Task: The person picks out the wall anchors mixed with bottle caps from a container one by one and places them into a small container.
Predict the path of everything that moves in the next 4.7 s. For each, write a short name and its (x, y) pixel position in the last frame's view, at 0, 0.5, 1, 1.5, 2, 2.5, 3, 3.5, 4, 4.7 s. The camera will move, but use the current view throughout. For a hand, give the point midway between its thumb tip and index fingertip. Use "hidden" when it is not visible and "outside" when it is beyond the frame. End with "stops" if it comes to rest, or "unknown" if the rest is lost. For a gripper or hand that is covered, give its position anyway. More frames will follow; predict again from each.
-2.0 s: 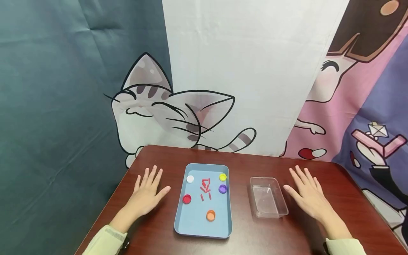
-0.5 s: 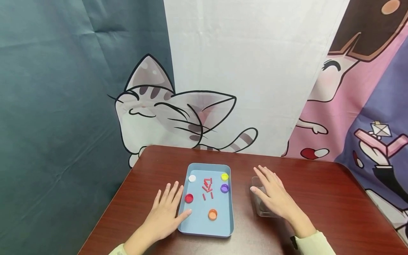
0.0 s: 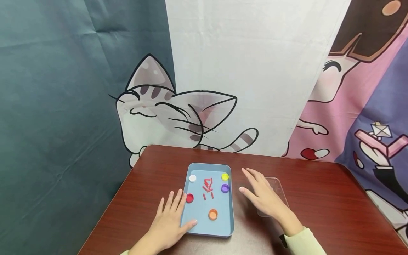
right hand: (241, 180) (228, 181) (216, 186) (211, 192) (210, 197) stops

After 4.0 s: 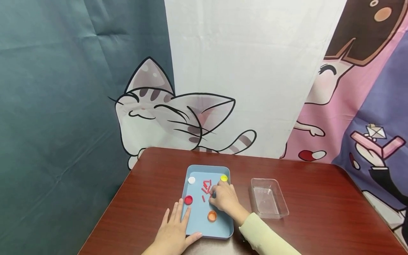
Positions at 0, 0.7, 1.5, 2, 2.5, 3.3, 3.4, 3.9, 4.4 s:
small red wall anchor: (211, 198) (210, 197) (211, 194) (216, 192) (225, 190) (243, 188) (246, 188) (260, 184) (266, 183)
right hand: (210, 200) (209, 200) (210, 197) (215, 195) (222, 193) (242, 191) (245, 190) (260, 188) (266, 187)

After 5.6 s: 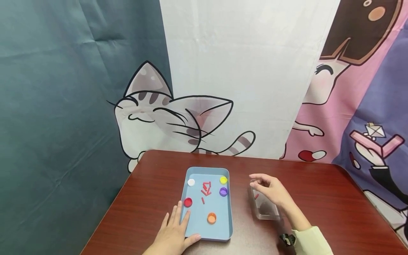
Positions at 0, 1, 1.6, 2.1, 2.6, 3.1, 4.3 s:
right hand: (251, 183) (228, 185) (213, 191) (205, 195) (203, 198) (202, 202) (201, 205)

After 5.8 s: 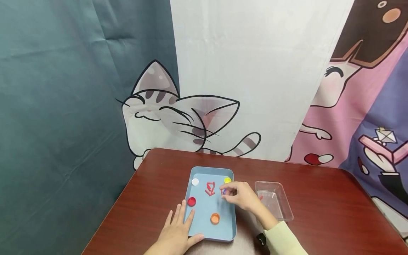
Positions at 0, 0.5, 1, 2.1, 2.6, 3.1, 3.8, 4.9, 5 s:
small red wall anchor: (222, 192) (234, 190) (251, 188) (272, 189) (267, 195) stops
right hand: (221, 196) (234, 193) (250, 191) (273, 191) (267, 188) (248, 186) (228, 187) (212, 191) (212, 191)

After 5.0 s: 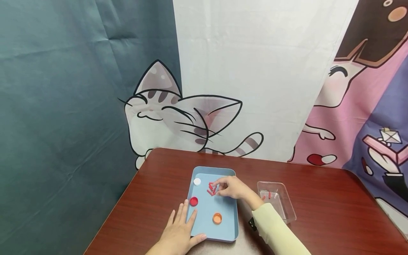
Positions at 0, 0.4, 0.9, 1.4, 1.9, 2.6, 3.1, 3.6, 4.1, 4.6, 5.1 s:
small red wall anchor: (214, 194) (214, 194) (215, 194) (214, 194) (216, 194) (217, 189) (222, 184) (227, 188) (241, 187) (260, 188) (271, 190)
right hand: (214, 191) (214, 193) (214, 196) (214, 197) (216, 196) (217, 190) (222, 187) (230, 191) (244, 190) (264, 191) (275, 194)

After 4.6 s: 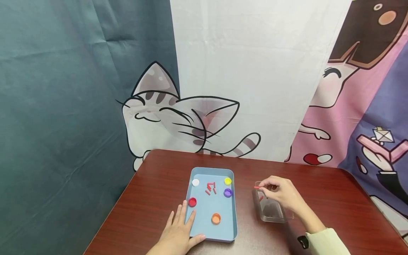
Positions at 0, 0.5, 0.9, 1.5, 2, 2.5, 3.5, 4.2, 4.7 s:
small red wall anchor: (258, 188) (268, 189) (273, 189) (267, 204) stops
right hand: (262, 191) (272, 193) (276, 193) (273, 189) (252, 185) (233, 186) (211, 193) (207, 195) (207, 195)

